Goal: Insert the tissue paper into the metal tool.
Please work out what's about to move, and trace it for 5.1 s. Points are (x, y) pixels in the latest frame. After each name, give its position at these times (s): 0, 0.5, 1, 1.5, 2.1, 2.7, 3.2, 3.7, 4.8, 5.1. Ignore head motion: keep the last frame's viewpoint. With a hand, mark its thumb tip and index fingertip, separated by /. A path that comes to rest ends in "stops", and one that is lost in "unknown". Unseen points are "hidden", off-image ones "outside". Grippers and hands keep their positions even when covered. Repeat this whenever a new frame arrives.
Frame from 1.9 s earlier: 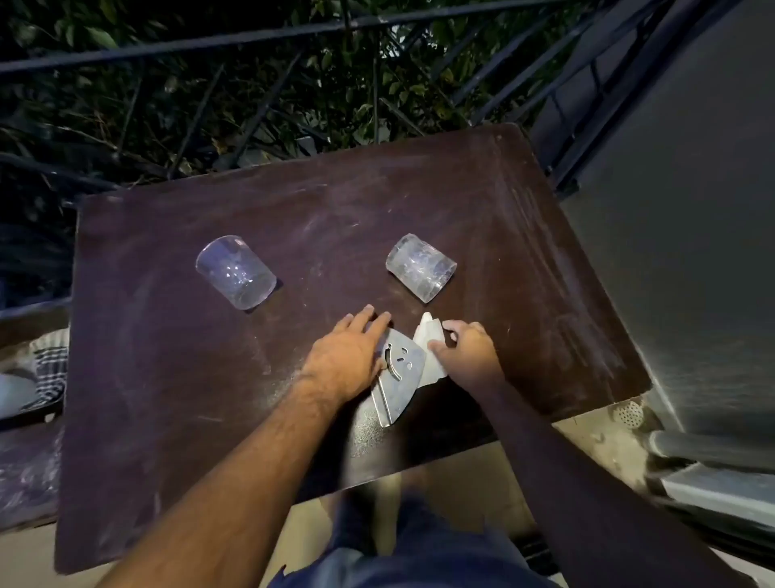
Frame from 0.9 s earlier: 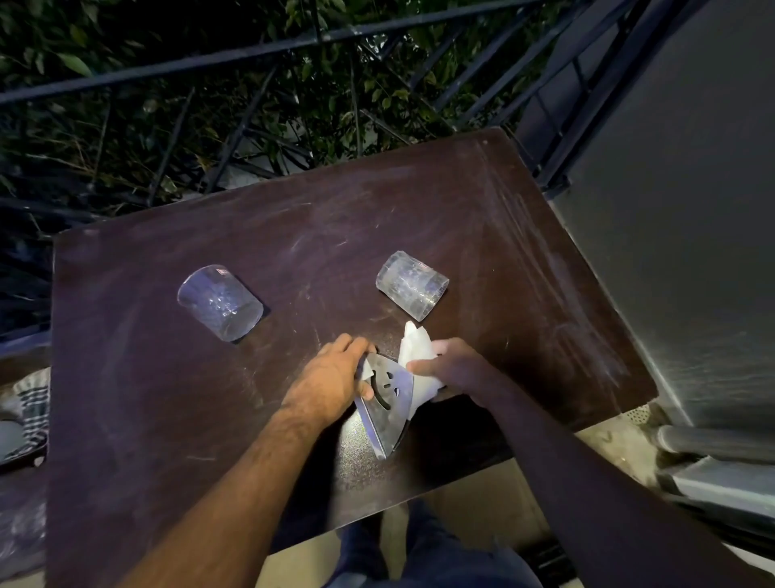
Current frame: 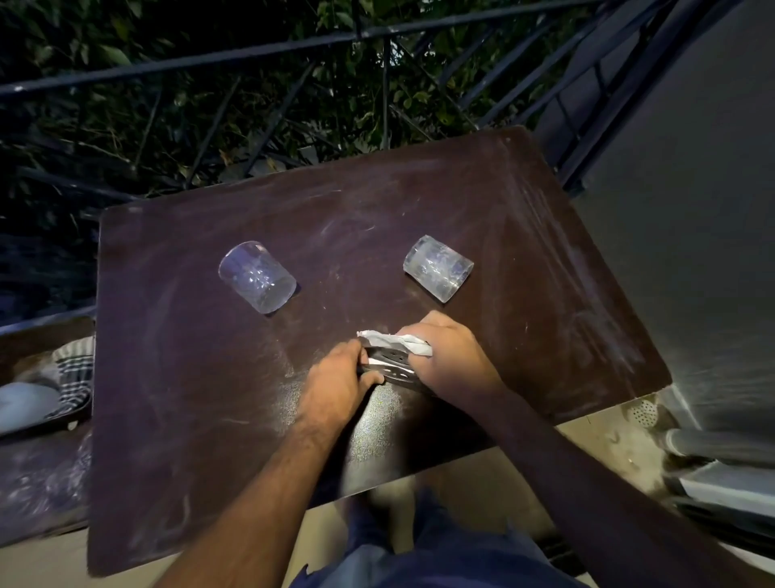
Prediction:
white tissue paper: (397, 342) (391, 372) (399, 371) (393, 368) (392, 370) (394, 367) (386, 357) (295, 326) outside (18, 456)
metal napkin holder: (392, 366) (388, 374) (393, 372) (393, 370) (392, 371) (395, 370) (387, 359) (297, 329) (8, 437) (29, 456)
left hand: (382, 373)/(363, 365) (395, 406)/(356, 370) (368, 372)/(379, 364) (357, 370)/(364, 356) (346, 378)/(369, 368) (356, 370)/(356, 344) (351, 363)/(355, 333) (264, 349)/(263, 321) outside outside
right hand: (413, 351)/(393, 341) (409, 382)/(391, 371) (424, 385)/(399, 364) (431, 385)/(411, 360) (432, 392)/(418, 372) (448, 393)/(434, 359) (409, 379)/(403, 353) (323, 335)/(308, 313) (3, 450)/outside (22, 461)/(14, 440)

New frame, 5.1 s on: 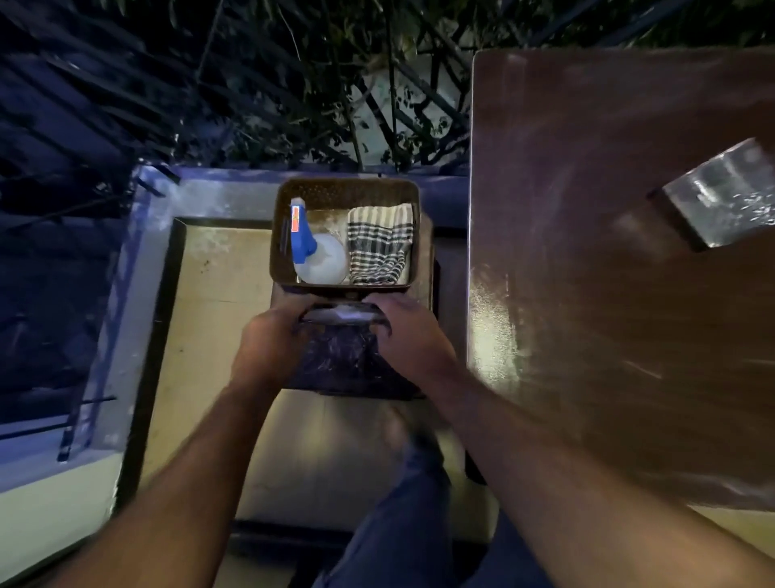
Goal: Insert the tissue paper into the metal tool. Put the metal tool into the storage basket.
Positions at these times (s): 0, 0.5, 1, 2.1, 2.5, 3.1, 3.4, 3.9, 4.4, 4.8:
clear round glass: (724, 194) (724, 194) (724, 194) (724, 194) (724, 194) (724, 194) (766, 196) outside (772, 205) outside
left hand: (313, 326)/(322, 299) (311, 326)/(314, 303) (311, 322)/(313, 306) (504, 265)/(490, 186) (694, 250)/(730, 156) (708, 214)/outside (762, 228)/outside outside/(772, 173) outside/(769, 175) outside
right hand: (384, 327)/(369, 301) (367, 323)/(360, 301) (362, 320)/(360, 299) (644, 203)/(644, 182) outside outside outside outside outside outside

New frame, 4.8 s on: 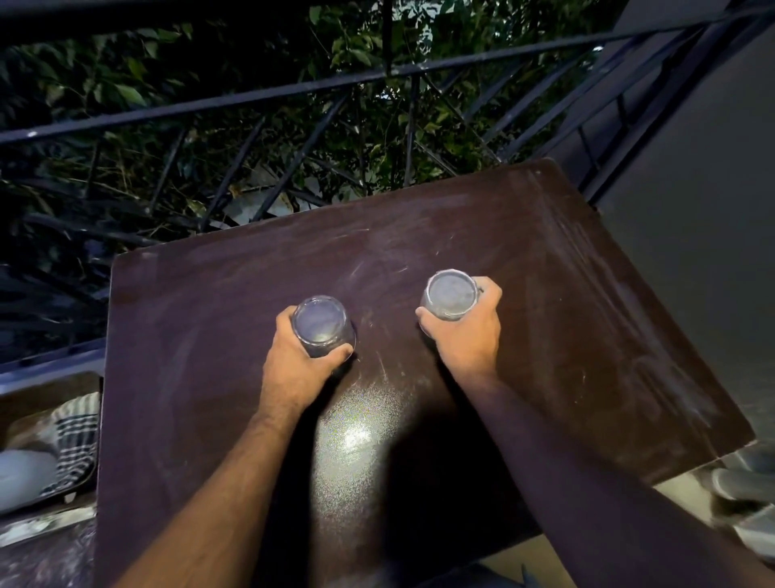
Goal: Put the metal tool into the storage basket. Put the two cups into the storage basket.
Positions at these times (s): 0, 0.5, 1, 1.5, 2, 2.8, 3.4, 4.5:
clear round glass: (322, 326) (322, 326) (246, 339) (23, 422) outside outside outside outside
clear faceted glass: (451, 299) (453, 316) (389, 318) (182, 373) outside (57, 565) (54, 566) (43, 565)
checkered rag: (75, 441) (75, 441) (75, 441) (75, 441) (75, 441) (75, 441) (75, 441) (91, 424)
left hand: (352, 349)/(304, 307) (360, 347)/(304, 302) (278, 358)/(223, 316) (55, 442)/outside outside outside outside outside
right hand: (416, 313)/(468, 284) (420, 329)/(468, 289) (357, 333)/(403, 289) (146, 395)/(199, 339) outside/(3, 418) outside/(64, 533) outside/(66, 531) (55, 480)/(76, 418)

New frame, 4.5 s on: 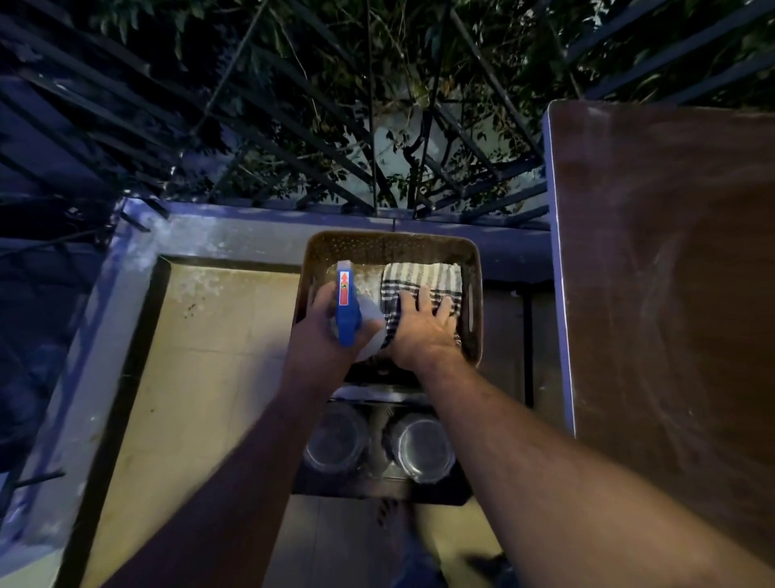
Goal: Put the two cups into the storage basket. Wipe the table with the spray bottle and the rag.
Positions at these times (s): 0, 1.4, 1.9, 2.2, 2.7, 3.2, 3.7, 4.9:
spray bottle with blue nozzle: (351, 320) outside outside outside outside outside outside outside
checkered rag: (421, 301) outside outside outside outside outside outside outside
left hand: (379, 322)/(355, 294) outside outside outside outside outside outside outside
right hand: (389, 348)/(405, 287) outside outside outside outside outside outside outside

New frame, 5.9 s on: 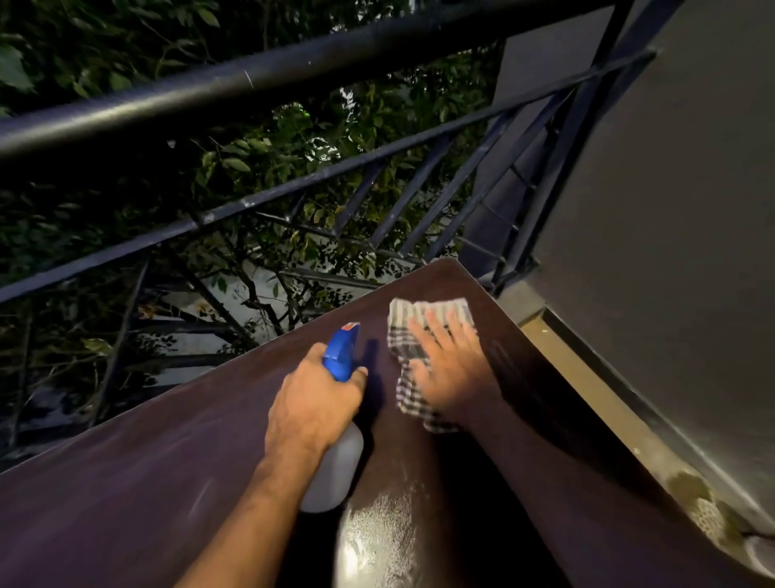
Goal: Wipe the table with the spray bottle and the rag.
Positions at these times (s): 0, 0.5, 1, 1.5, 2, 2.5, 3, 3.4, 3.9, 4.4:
spray bottle with blue nozzle: (335, 427) (293, 476) outside outside outside outside outside outside outside outside
checkered rag: (431, 358) (463, 350) (327, 406) (228, 423) (87, 562) (82, 485) outside outside outside outside
left hand: (362, 367)/(344, 360) (320, 415)/(302, 402) (173, 512)/(160, 532) outside outside outside outside outside outside outside
right hand: (416, 362)/(415, 320) (443, 351)/(454, 309) (303, 414)/(303, 365) (196, 432)/(206, 378) outside/(52, 534) (35, 500)/(54, 439) outside outside outside outside

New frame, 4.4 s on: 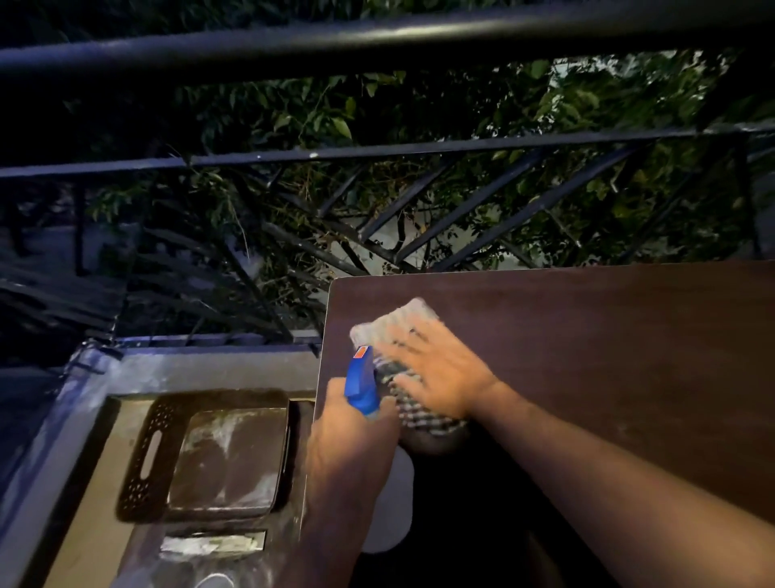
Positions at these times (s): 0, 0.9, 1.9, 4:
spray bottle with blue nozzle: (373, 455) outside outside outside
checkered rag: (407, 361) (448, 382) (331, 546) outside
left hand: (387, 398)/(363, 386) (358, 557)/(341, 561) outside outside
right hand: (397, 377)/(378, 335) (421, 388)/(421, 345) (305, 578)/(289, 513) outside

